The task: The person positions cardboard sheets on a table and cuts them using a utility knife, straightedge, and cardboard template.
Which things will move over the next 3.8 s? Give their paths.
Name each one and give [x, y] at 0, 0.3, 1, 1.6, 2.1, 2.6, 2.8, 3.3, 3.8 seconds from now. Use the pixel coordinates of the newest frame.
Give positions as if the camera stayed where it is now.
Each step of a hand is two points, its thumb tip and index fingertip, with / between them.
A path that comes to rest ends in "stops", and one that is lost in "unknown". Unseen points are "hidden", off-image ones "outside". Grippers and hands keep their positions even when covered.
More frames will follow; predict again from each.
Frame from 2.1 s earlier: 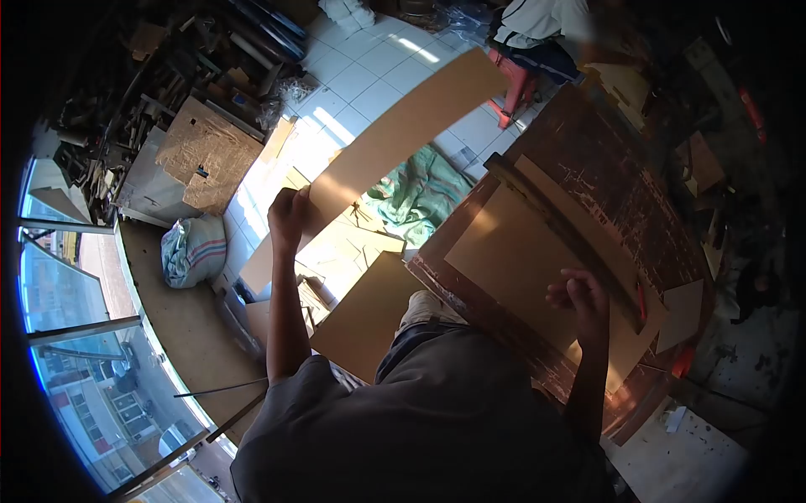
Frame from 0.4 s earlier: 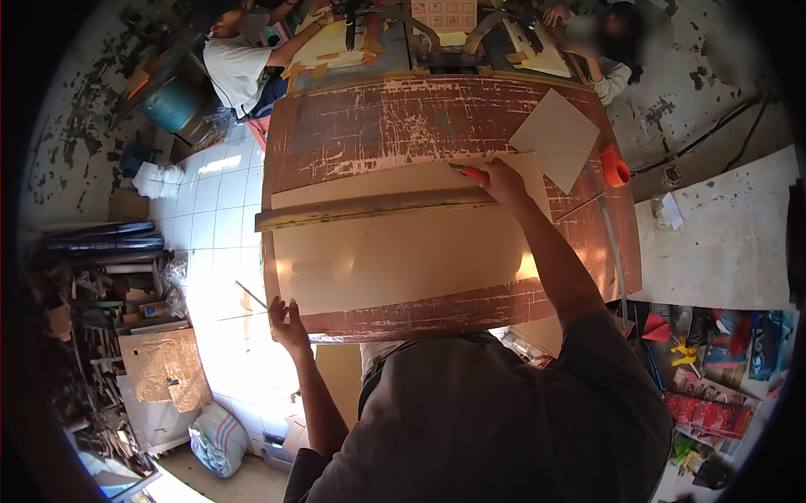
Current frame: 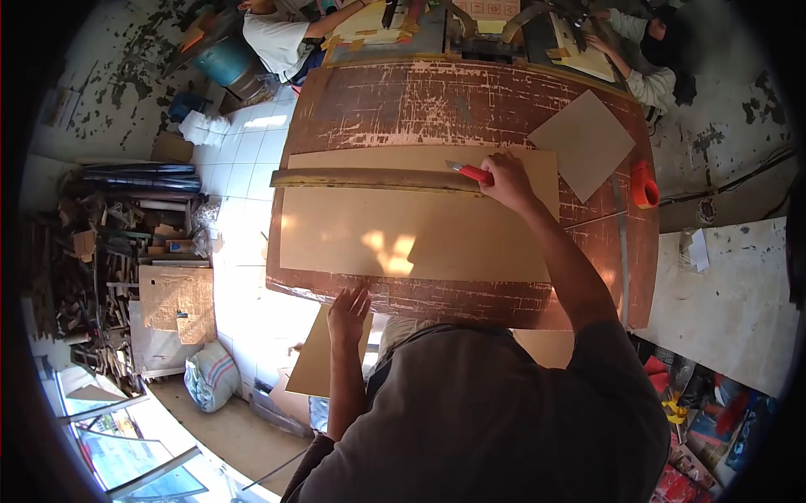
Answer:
long rectangular cardboard panel: [416, 218] [416, 218] [400, 229] [258, 338] [251, 434] [279, 404] [279, 390] [256, 327] [295, 324]
red utility knife: [472, 172] [464, 185] [468, 163] [477, 145] [475, 152] [483, 161] stops
long straightedge: [382, 180] [382, 180] [380, 172] [391, 130] [390, 130] [356, 144] stops
left hand: [342, 293]/[344, 286] [355, 278]/[363, 272] [338, 264]/[344, 262] [222, 419]/[217, 412] [244, 489]/[238, 484] [287, 418]/[278, 418] [292, 398]/[287, 397] [304, 370]/[290, 364] [319, 366]/[298, 365]
right hand: [487, 180]/[488, 170] [475, 196]/[476, 176] [468, 181]/[487, 174] [474, 159]/[491, 159] [473, 165]/[487, 151] [392, 187]/[393, 178] [283, 310]/[282, 302] [216, 376]/[236, 352] [257, 342]/[262, 334]

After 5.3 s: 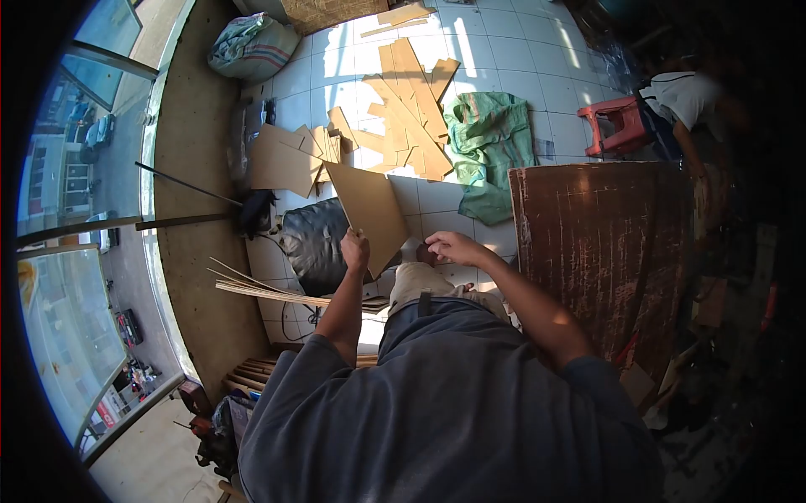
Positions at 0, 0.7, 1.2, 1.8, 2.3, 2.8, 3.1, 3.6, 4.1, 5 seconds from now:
large brown cardboard sheet: hidden hidden hidden hidden [338, 350] [317, 323] [315, 318] [313, 330] [314, 345] [270, 431]
left hand: [359, 228]/[358, 230] [355, 230]/[346, 229] [342, 211]/[327, 207] [394, 212]/[369, 190] [307, 337]/[293, 333] [346, 317]/[344, 318] [361, 297]/[346, 307] [363, 321]/[341, 322] [325, 341]/[319, 342] [236, 445]/[223, 436]
right hand: [434, 247]/[427, 243] [470, 263]/[465, 255] [494, 270]/[493, 258] [574, 322]/[572, 315] [576, 325]/[574, 318] [576, 323]/[573, 317] [576, 321]/[573, 315] [577, 321]/[574, 316] [576, 321]/[572, 316] [572, 315]/[565, 312]

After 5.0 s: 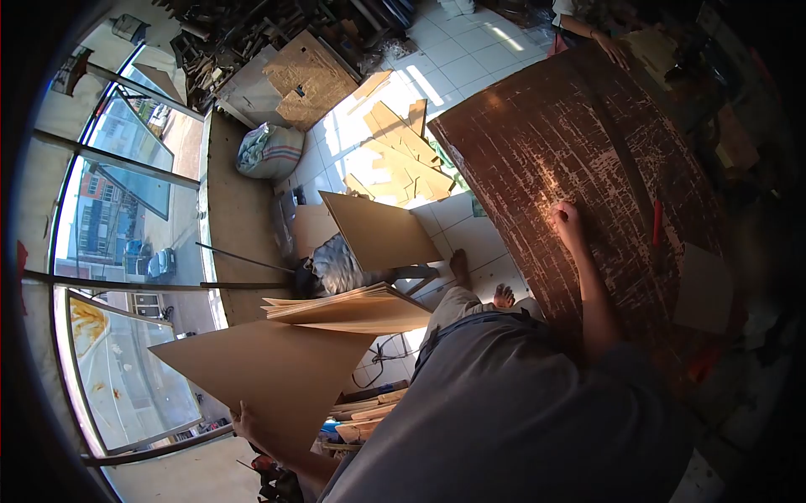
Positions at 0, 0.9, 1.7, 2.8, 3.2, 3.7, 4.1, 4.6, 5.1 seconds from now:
red utility knife: [657, 223] [657, 223] [657, 223] [657, 223] [657, 223] [657, 223] [657, 223] [665, 216] [687, 237]
large brown cardboard sheet: [271, 377] [173, 251] [473, 142] [535, 148] [533, 136] [531, 140] [531, 147] [544, 152] [550, 150]
left hand: [246, 404]/[237, 396] [171, 436]/[159, 423] [210, 184]/[219, 167] [420, 99]/[411, 93] [405, 126]/[384, 129] [429, 161]/[418, 157] [428, 151]/[412, 148] [466, 227]/[463, 231] [476, 245]/[454, 226]
right hand: [555, 210]/[550, 213] [493, 151]/[489, 143] [638, 228]/[627, 231] [583, 275]/[581, 287] [561, 268]/[555, 277] [554, 274]/[555, 287] [652, 247]/[656, 243] [672, 230]/[676, 221] [705, 272]/[715, 274]

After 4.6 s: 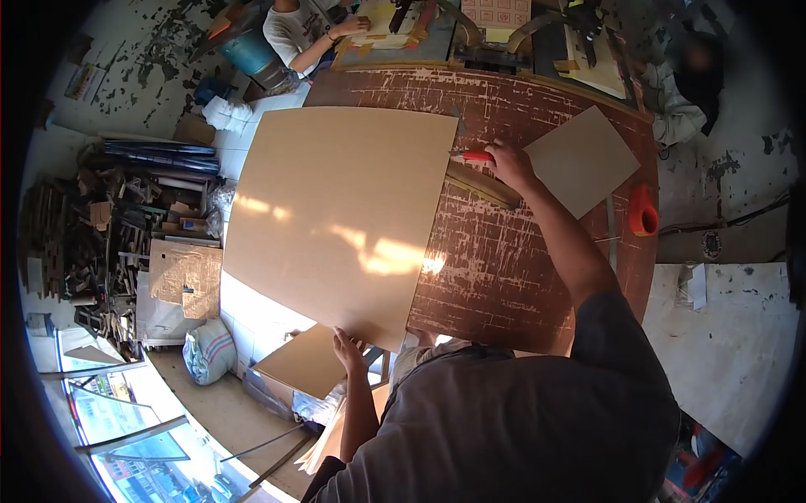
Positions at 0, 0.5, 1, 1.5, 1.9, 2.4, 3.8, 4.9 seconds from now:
red utility knife: [476, 156] [513, 147] stops
large brown cardboard sheet: [338, 220] [341, 212] [347, 221] [346, 224] [341, 219] [329, 244] [319, 256] [306, 259]
small gray cardboard template: [582, 161] [582, 161] [582, 161] [583, 156] [624, 120] [380, 254] [351, 305] [355, 301]
left hand: [335, 328]/[341, 328] [356, 331]/[334, 329] [356, 339]/[335, 338] [362, 340]/[337, 341] [360, 340]/[338, 339] [364, 353]/[353, 346] [366, 354]/[352, 345] [310, 324]/[296, 320]
right hand: [492, 159]/[489, 148] [558, 155]/[570, 145] [590, 197]/[606, 192] [594, 189]/[595, 190] [643, 163]/[647, 162] [409, 228]/[411, 224] [415, 300]/[388, 295] [412, 302]/[389, 297]

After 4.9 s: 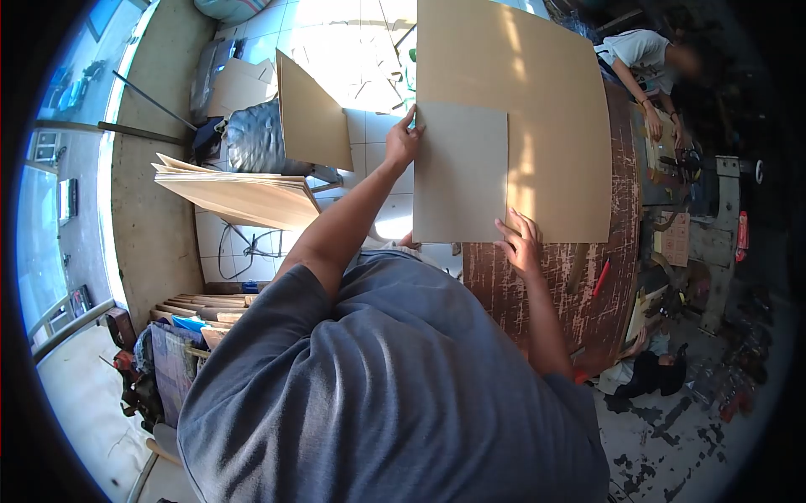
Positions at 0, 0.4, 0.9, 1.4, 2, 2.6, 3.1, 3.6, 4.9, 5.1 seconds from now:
large brown cardboard sheet: [510, 119] [512, 120] [509, 136] [511, 145] [523, 148] [525, 148] [526, 147] [516, 144] [517, 124] [515, 125]
left hand: [420, 126]/[413, 105] [421, 127]/[415, 108] [425, 144]/[413, 121] [421, 229]/[415, 234] [424, 229]/[415, 236] [425, 229]/[415, 238] [427, 229]/[416, 236] [424, 226]/[420, 195] [417, 135]/[412, 108] [419, 133]/[414, 107]

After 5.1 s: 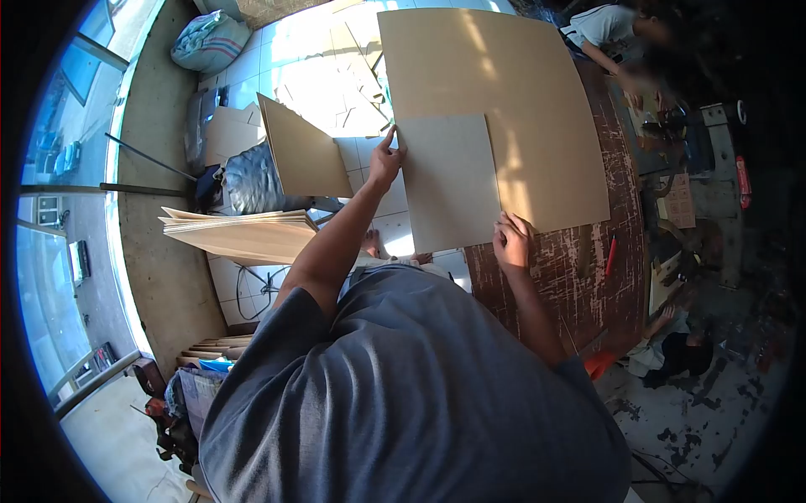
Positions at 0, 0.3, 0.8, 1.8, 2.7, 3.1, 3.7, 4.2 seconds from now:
red utility knife: [611, 257] [611, 257] [611, 257] [610, 250] [561, 263] [514, 247] [509, 253] [508, 253]
large brown cardboard sheet: [495, 123] [505, 138] stops
left hand: [403, 149]/[394, 126] [401, 145]/[381, 122] [481, 219]/[490, 188] [480, 236]/[498, 182] [490, 234]/[496, 180] unknown
right hand: [497, 231]/[496, 225] [493, 229]/[496, 226] [494, 227]/[496, 225] [609, 262]/[622, 260] [550, 271]/[551, 263] [515, 262]/[520, 250] [511, 263]/[515, 263] [513, 266]/[515, 265]

